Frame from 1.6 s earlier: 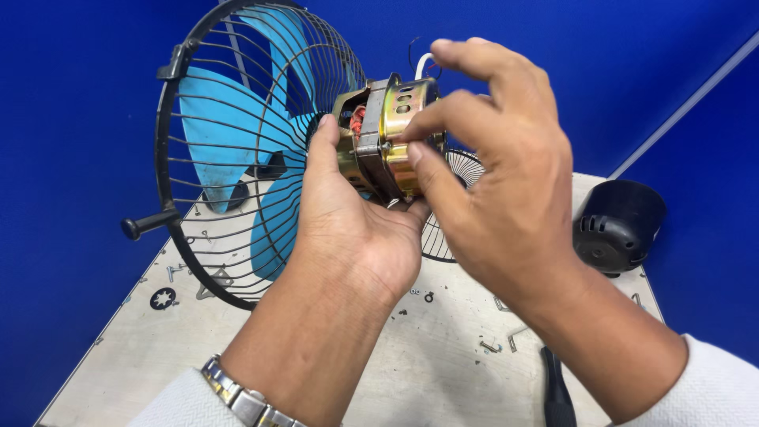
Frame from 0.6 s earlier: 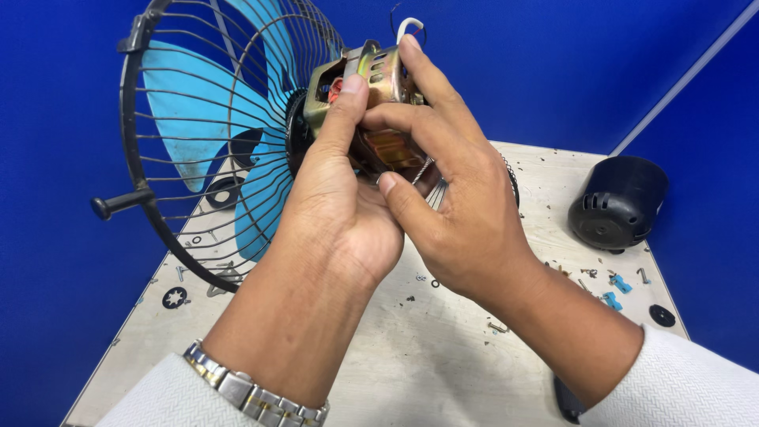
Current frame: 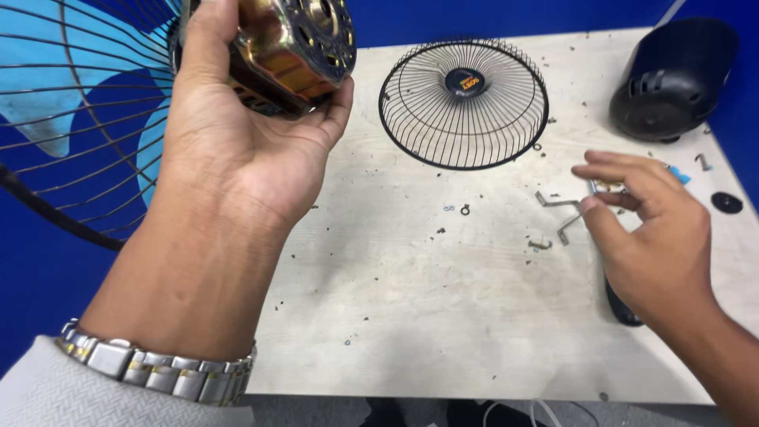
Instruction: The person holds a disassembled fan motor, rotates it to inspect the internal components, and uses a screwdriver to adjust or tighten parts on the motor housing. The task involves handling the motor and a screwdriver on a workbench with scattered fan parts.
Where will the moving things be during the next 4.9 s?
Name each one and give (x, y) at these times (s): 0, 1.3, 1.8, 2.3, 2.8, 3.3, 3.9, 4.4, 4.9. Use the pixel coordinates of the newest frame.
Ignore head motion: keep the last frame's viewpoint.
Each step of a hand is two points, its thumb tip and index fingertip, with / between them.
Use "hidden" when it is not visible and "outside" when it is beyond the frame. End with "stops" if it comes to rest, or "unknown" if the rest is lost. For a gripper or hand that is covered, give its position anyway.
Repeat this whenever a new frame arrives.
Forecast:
fan motor with blue blades and wire guard: (243, 50) (296, 109) (309, 92) (327, 113) (339, 158) (330, 156) (328, 172) (318, 174) (321, 168)
brass-coloured perforated motor end cover: (308, 42) (378, 136) (391, 119) (392, 171) (376, 219) (361, 214) (349, 223) (343, 214) (343, 209)
left hand: outside/(257, 7) (308, 107)/(347, 97) (329, 82)/(357, 83) (357, 117)/(371, 133) (395, 168)/(371, 176) (381, 168)/(362, 180) (361, 217)/(322, 187) (357, 203)/(314, 178) (352, 201)/(308, 172)
right hand: (588, 201)/(577, 173) (534, 257)/(536, 235) (461, 214)/(458, 200) (519, 124)/(508, 129) (351, 141)/(354, 127) (410, 124)/(409, 128) (373, 184)/(379, 187) (442, 229)/(443, 228) (471, 285)/(473, 282)

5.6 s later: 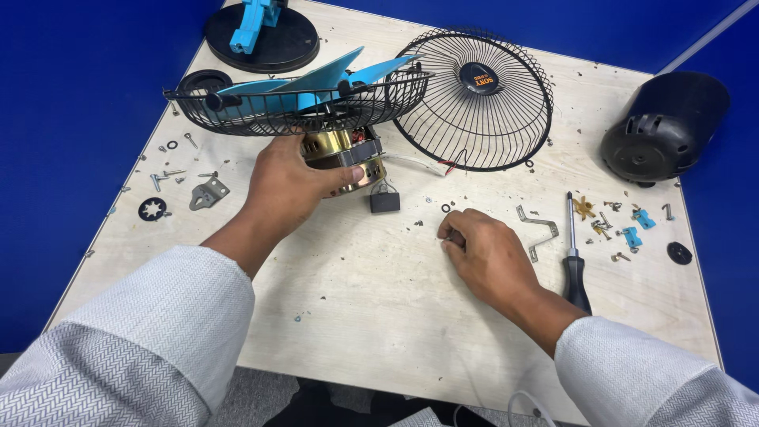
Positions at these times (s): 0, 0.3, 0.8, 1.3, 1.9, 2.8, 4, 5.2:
fan motor with blue blades and wire guard: (332, 140) (334, 138) (340, 135) (348, 140) (351, 139) (364, 134) (413, 49) (413, 82)
brass-coloured perforated motor end cover: (356, 178) (357, 173) (363, 170) (375, 174) (376, 173) (386, 167) (440, 97) (429, 114)
left hand: (363, 176)/(326, 149) (367, 168)/(319, 138) (369, 168)/(330, 126) (377, 175)/(333, 145) (375, 178)/(342, 154) (391, 174)/(364, 147) (432, 78)/(391, 65) (417, 86)/(407, 97)
right hand: (447, 246)/(446, 243) (450, 247)/(447, 228) (464, 308)/(457, 290) (498, 328)/(488, 310) (427, 334)/(452, 296) (517, 237)/(524, 235) (457, 86)/(463, 80) (439, 105)/(446, 123)

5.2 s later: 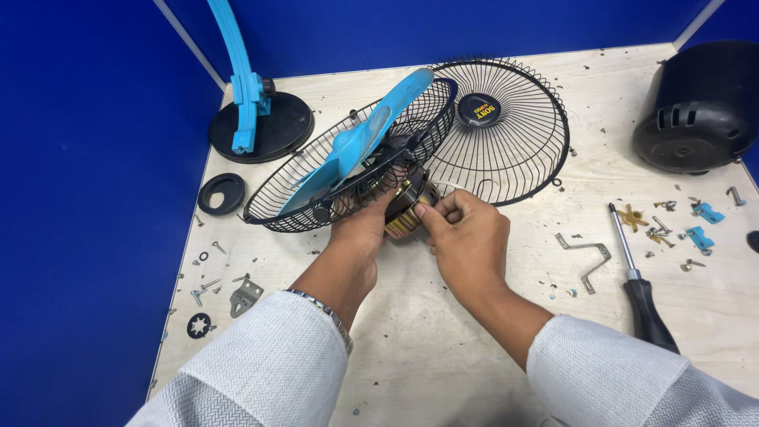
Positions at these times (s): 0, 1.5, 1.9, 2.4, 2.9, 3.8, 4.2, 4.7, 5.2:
fan motor with blue blades and wire guard: (385, 184) (356, 143) (302, 144) (305, 143) (273, 148) (275, 166) (251, 148) (265, 146) (266, 147)
brass-coloured perforated motor end cover: (413, 213) (416, 158) (406, 123) (412, 126) (370, 128) (394, 172) (392, 174) (373, 144) (371, 130)
long brass-tinted motor bolt: hidden (414, 144) (439, 86) (458, 86) hidden hidden hidden hidden hidden
left hand: (392, 186)/(387, 191) (330, 102)/(365, 119) (247, 96)/(334, 76) (237, 107)/(340, 74) (198, 125)/(305, 87) (199, 141)/(301, 104) (162, 125)/(277, 80) (164, 128)/(295, 84) (187, 126)/(313, 85)
right hand: (419, 208)/(432, 224) (425, 147)/(437, 171) (464, 88)/(452, 129) (468, 86)/(503, 81) (499, 132)/(487, 81) (466, 112)/(411, 86) (350, 152)/(419, 57) (360, 46)/(357, 47) (348, 22)/(356, 60)

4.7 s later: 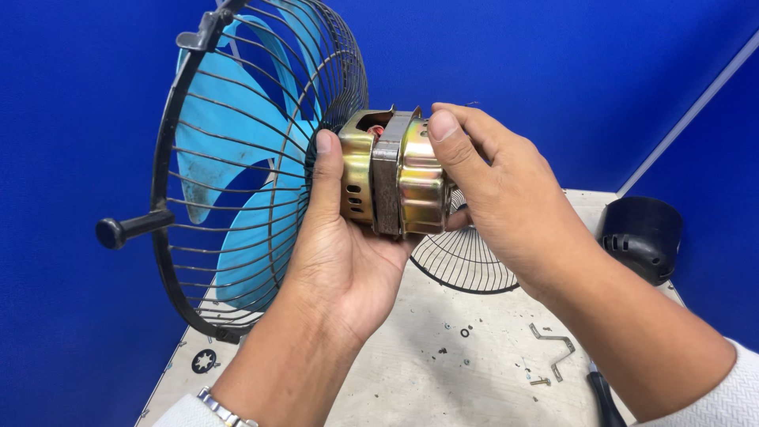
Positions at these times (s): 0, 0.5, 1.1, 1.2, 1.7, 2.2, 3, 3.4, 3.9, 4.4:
fan motor with blue blades and wire guard: (356, 168) (356, 169) (356, 169) (356, 171) (353, 177) (338, 159) (338, 155) (336, 161) stops
brass-coloured perforated motor end cover: (427, 178) (427, 169) (433, 170) (433, 172) (429, 182) (414, 172) (417, 177) (398, 149) (403, 151) (400, 146)
left hand: (314, 140)/(378, 137) (331, 141)/(389, 139) (364, 131)/(402, 137) (361, 136)/(409, 141) (435, 207)/(408, 167) (360, 140)/(401, 155) (386, 167)/(405, 167) (333, 123)/(399, 123) (308, 123)/(398, 116) (291, 124)/(398, 121)
right hand: (439, 116)/(421, 123) (434, 104)/(420, 129) (438, 95)/(423, 135) (439, 95)/(423, 141) (450, 106)/(411, 145) (451, 112)/(389, 155) (451, 131)/(392, 127) (412, 87)/(414, 97) (374, 234)/(415, 29) (350, 234)/(389, 49)

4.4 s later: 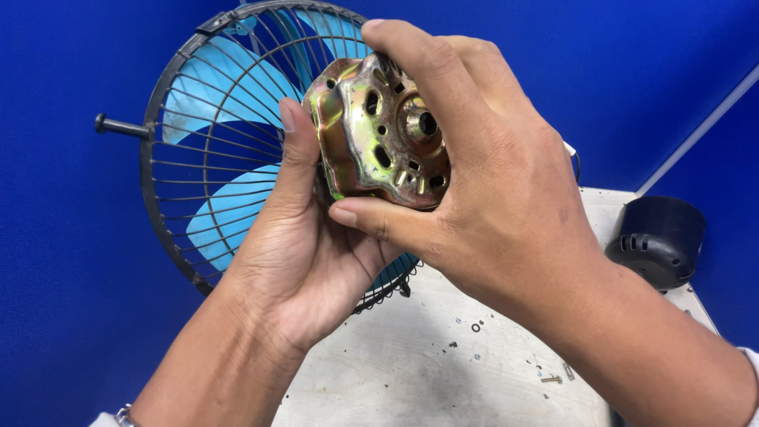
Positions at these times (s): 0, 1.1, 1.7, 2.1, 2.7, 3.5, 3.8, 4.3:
fan motor with blue blades and wire guard: (326, 148) (332, 139) (328, 130) (324, 142) (334, 155) (329, 171) (329, 174) (326, 180)
brass-coloured perforated motor end cover: (389, 133) (402, 130) (407, 121) (412, 162) (420, 184) (405, 168) (398, 174) (400, 180)
left hand: (277, 107)/(391, 112) (296, 101)/(400, 113) (322, 106)/(381, 112) (320, 127)/(400, 126) (265, 76)/(422, 137) (386, 198)/(370, 182) (379, 208)/(376, 181) (381, 221)/(393, 181)
right hand: (339, 222)/(373, 29) (348, 219)/(390, 29) (366, 202)/(390, 16) (397, 190)/(398, 66) (426, 197)/(404, 109) (413, 151)/(380, 134) (397, 163)/(373, 127) (396, 181)/(370, 130)

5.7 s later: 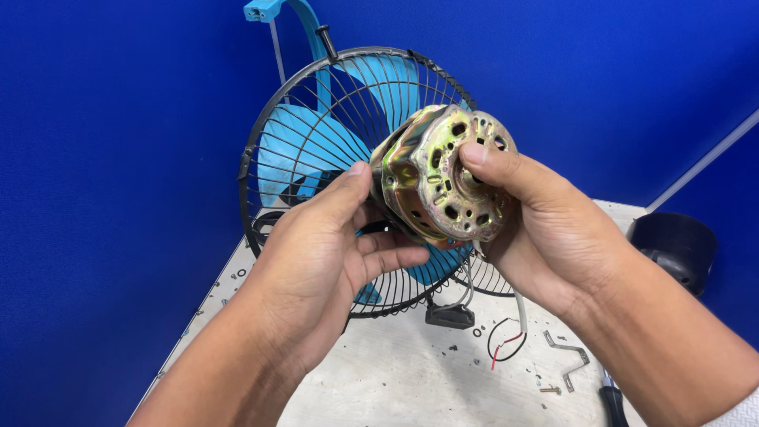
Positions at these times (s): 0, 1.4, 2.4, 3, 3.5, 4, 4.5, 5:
left hand: (362, 158)/(419, 173) (379, 181)/(402, 156) (375, 176)/(402, 157) (365, 160)/(407, 168) (366, 156)/(411, 155) (365, 151)/(415, 151) (368, 148)/(417, 152) (361, 159)/(407, 157)
right hand: (469, 149)/(433, 146) (490, 127)/(438, 151) (480, 115)/(428, 135) (472, 122)/(430, 134) (481, 119)/(430, 141) (481, 115)/(431, 138) (478, 115)/(433, 128) (474, 122)/(430, 137)

